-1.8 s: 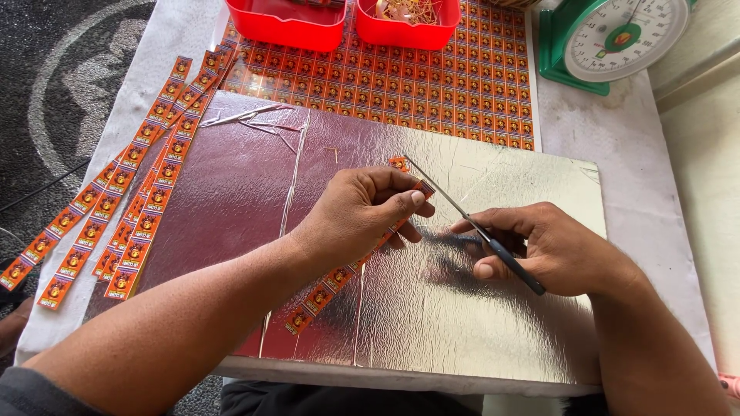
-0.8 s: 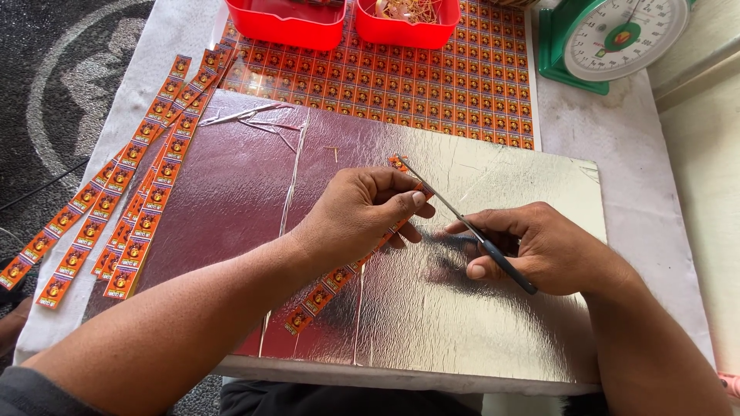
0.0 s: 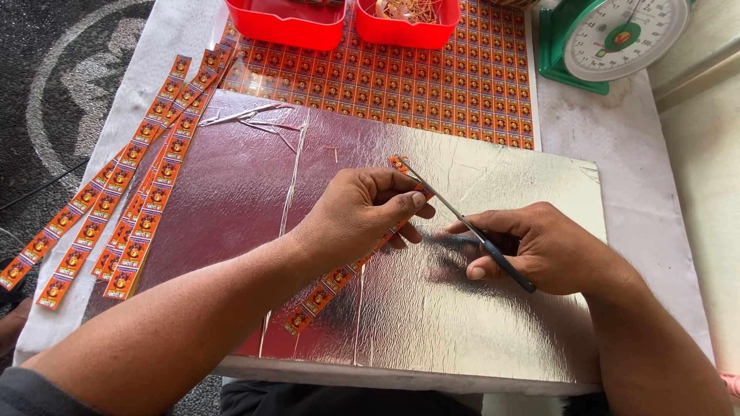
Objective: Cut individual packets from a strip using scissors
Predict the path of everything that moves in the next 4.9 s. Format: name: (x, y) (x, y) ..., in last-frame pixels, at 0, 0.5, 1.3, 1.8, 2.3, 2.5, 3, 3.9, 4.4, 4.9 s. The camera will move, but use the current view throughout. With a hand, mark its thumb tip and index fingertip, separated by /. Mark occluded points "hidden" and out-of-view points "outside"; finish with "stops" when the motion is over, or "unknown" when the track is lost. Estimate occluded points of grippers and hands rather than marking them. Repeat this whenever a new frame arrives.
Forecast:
black-handled scissors: (471, 225) (471, 221) (474, 227) (473, 227) (474, 228) (475, 228) (473, 224) (503, 179) (505, 203) (477, 228)
strip of orange packets: (361, 261) (361, 261) (360, 262) (360, 263) (361, 262) (361, 262) (361, 262) (376, 262) (381, 242) (384, 241)
left hand: (422, 197)/(430, 199) (422, 196)/(429, 199) (421, 195)/(426, 198) (421, 195)/(428, 199) (421, 196)/(429, 199) (421, 195)/(428, 199) (422, 196)/(430, 199) (432, 227)/(439, 226) (420, 197)/(427, 201) (422, 197)/(433, 199)
right hand: (469, 275)/(447, 234) (469, 271)/(450, 238) (471, 276)/(448, 242) (470, 276)/(449, 240) (471, 277)/(450, 241) (472, 277)/(451, 241) (471, 278)/(453, 241) (465, 219)/(473, 175) (496, 240)/(476, 208) (476, 272)/(451, 239)

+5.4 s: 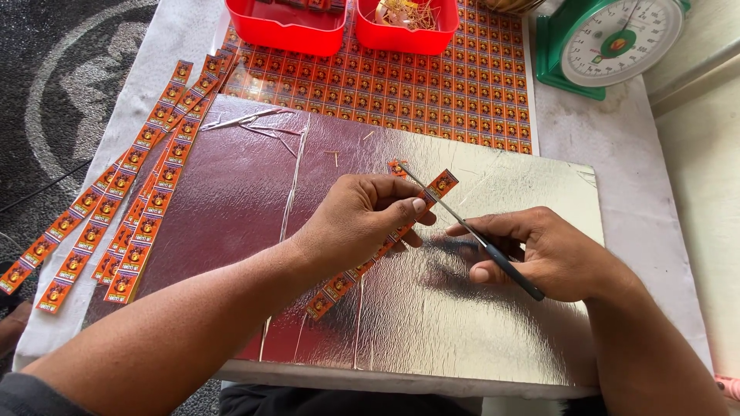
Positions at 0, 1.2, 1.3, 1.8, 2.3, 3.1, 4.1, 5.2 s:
strip of orange packets: (384, 246) (384, 247) (384, 247) (375, 258) stops

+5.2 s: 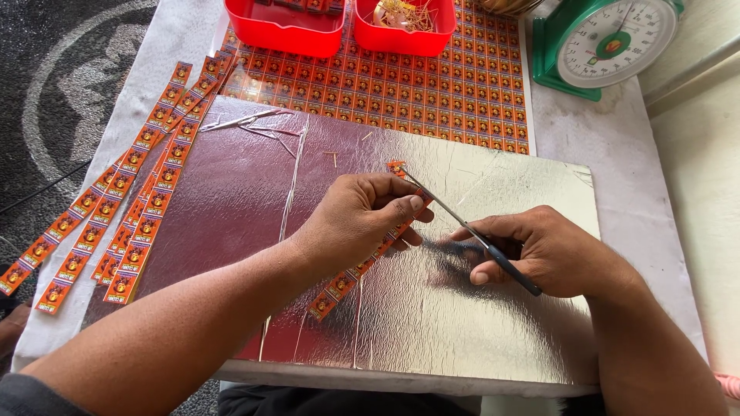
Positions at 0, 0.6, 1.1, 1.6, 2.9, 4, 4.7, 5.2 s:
black-handled scissors: (473, 231) (473, 224) (482, 191) (493, 189) (465, 228) (463, 226) (470, 231) (467, 230)
strip of orange packets: (373, 257) (374, 257) (376, 268) (394, 244) (387, 241) (384, 245) stops
left hand: (420, 201)/(429, 205) (422, 202)/(430, 204) (434, 228)/(439, 228) (425, 215)/(431, 215) (422, 205)/(431, 209) stops
right hand: (471, 280)/(449, 242) (471, 274)/(456, 241) (450, 240)/(456, 192) (476, 230)/(473, 191) (461, 274)/(432, 233) (464, 274)/(446, 234) (468, 277)/(444, 242) (466, 279)/(443, 242)

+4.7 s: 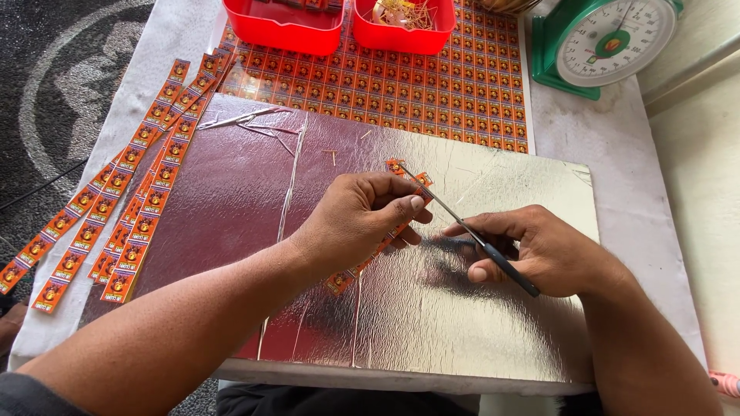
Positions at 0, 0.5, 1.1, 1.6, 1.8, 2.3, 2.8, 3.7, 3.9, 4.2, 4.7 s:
black-handled scissors: (469, 230) (466, 229) (472, 231) (471, 232) (468, 231) (468, 231) (468, 229) (482, 192) (498, 185) stops
strip of orange packets: (382, 246) (381, 247) (382, 244) (381, 246) (381, 246) (381, 247) (382, 247) (406, 249) (405, 246) (406, 247) (403, 253)
left hand: (420, 202)/(428, 204) (420, 202)/(429, 205) (418, 199)/(428, 201) (421, 202)/(428, 205) (420, 202)/(429, 206) (421, 203)/(429, 207) (420, 203)/(430, 206) (420, 224)/(433, 222) (414, 205)/(426, 200) (408, 210)/(425, 189) (418, 218)/(428, 216)
right hand: (467, 277)/(443, 242) (465, 278)/(442, 241) (470, 277)/(445, 241) (468, 279)/(443, 244) (466, 278)/(444, 243) (467, 277)/(444, 241) (467, 281)/(448, 241) (449, 234)/(455, 195) (463, 227)/(468, 189) stops

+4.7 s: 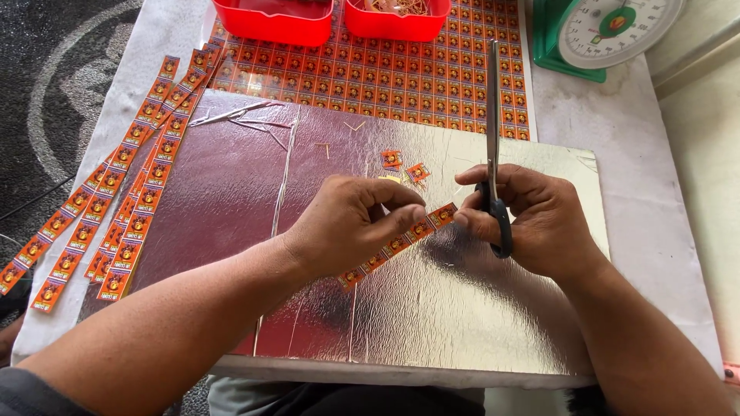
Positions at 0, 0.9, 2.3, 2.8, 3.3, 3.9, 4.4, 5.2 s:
black-handled scissors: (493, 177) (482, 206) (457, 223) stops
strip of orange packets: (398, 245) (390, 224) (387, 225) (387, 225) (387, 226) (382, 226) stops
left hand: (411, 209)/(422, 206) (408, 195)/(416, 200) (412, 193)/(419, 204) stops
right hand: (458, 223)/(464, 182) (470, 248)/(454, 210) (454, 271)/(428, 230) (454, 271)/(430, 229) (455, 273)/(435, 236) (463, 274)/(441, 241) (458, 273)/(437, 241) (455, 273)/(436, 242)

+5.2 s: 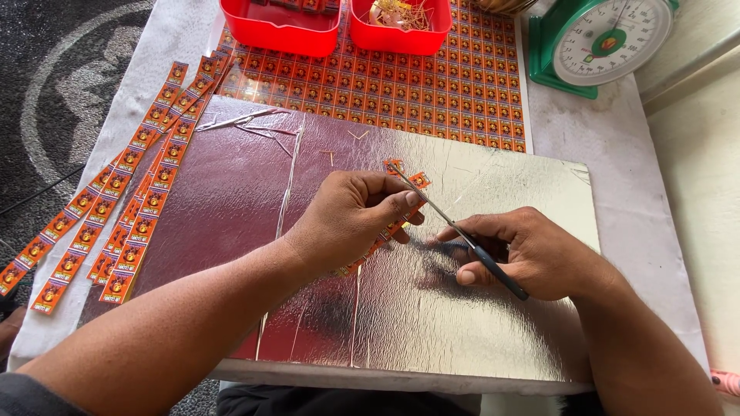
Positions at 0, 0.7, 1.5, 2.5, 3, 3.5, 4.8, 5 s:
black-handled scissors: (461, 232) (461, 229) (466, 232) (465, 233) (464, 233) (465, 232) (495, 181) (498, 193)
strip of orange packets: (384, 236) (384, 236) (384, 235) (385, 236) (384, 237) (385, 237) (424, 223) (414, 214)
left hand: (417, 197)/(423, 209) (416, 200)/(423, 207) (414, 197)/(423, 205) (416, 201)/(424, 207) (415, 202)/(425, 207) (416, 202)/(426, 206) (420, 223)/(429, 222) (417, 213)/(426, 210)
right hand: (457, 280)/(438, 249) (459, 279)/(442, 243) (463, 278)/(444, 248) (461, 280)/(441, 249) (461, 281)/(440, 248) (462, 280)/(444, 246) (465, 218)/(468, 182) (487, 229)/(475, 197)

